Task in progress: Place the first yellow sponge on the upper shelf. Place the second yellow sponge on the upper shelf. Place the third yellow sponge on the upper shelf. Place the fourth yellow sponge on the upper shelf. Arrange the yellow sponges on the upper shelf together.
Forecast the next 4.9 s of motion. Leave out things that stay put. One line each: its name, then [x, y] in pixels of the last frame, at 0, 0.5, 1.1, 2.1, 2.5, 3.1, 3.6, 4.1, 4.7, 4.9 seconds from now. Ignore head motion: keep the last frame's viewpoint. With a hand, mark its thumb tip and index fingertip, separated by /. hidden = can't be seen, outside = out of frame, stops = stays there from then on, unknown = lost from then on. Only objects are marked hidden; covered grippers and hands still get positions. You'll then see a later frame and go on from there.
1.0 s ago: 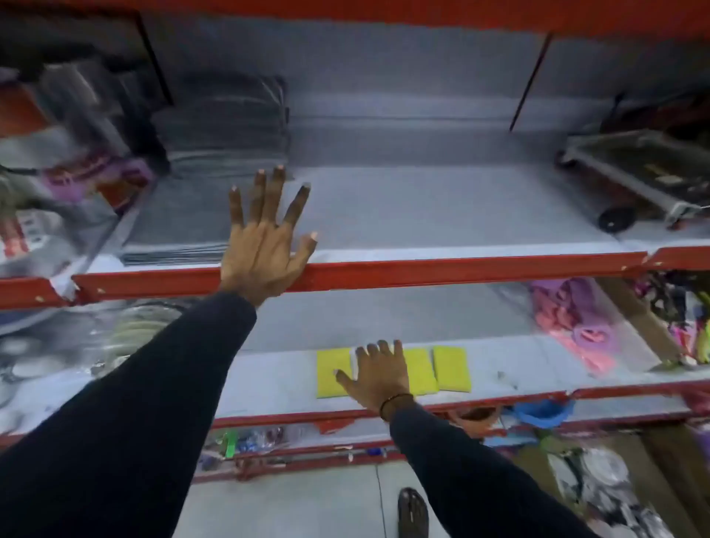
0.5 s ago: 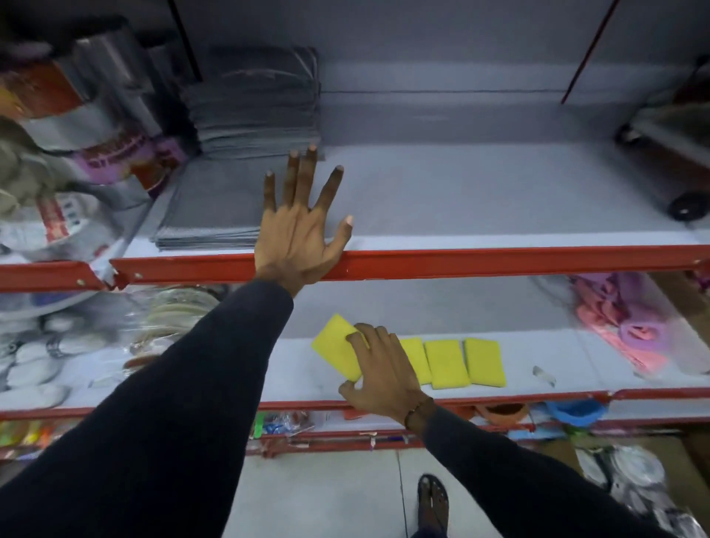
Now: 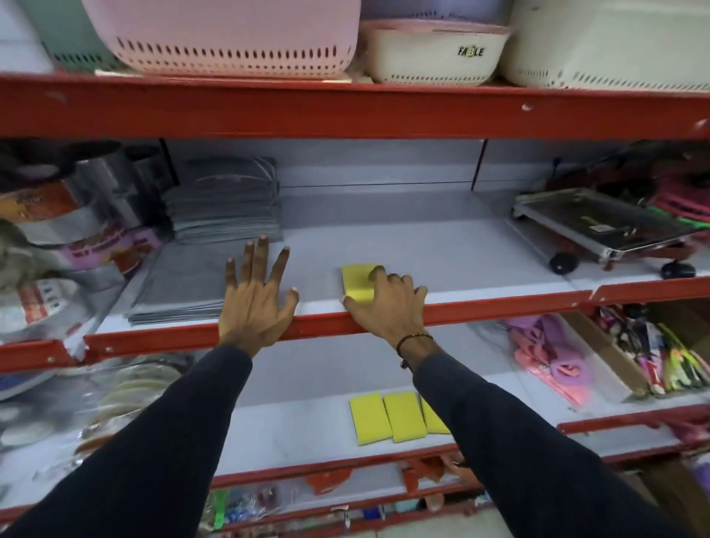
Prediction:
yellow sponge: [371, 418] [371, 418] [385, 282] [410, 283] [410, 283] [410, 283] [410, 283] [410, 283] [405, 288] [395, 288]
yellow sponge: [405, 416] [405, 416] [405, 416] [374, 406] [457, 265] [450, 283] stops
yellow sponge: [437, 416] [437, 416] [437, 416] [437, 416] [437, 416] [432, 403] [487, 290] [493, 278] [501, 283] [501, 283]
left hand: [292, 287]/[278, 241] [293, 286]/[281, 242] [292, 289]/[281, 243] [292, 288]/[282, 242] [293, 289]/[283, 244] [291, 289]/[282, 245] [290, 291]/[284, 248] [307, 291]/[298, 254] [367, 341]/[361, 291] [371, 344]/[361, 294]
right hand: [349, 295]/[376, 278] [340, 444]/[357, 421] [377, 300]/[389, 287] [375, 429]/[378, 405] [449, 276]/[461, 265] [423, 418]/[446, 398] [475, 320]/[499, 285] [490, 272]/[496, 268] [428, 308]/[415, 307] [412, 310]/[402, 306]

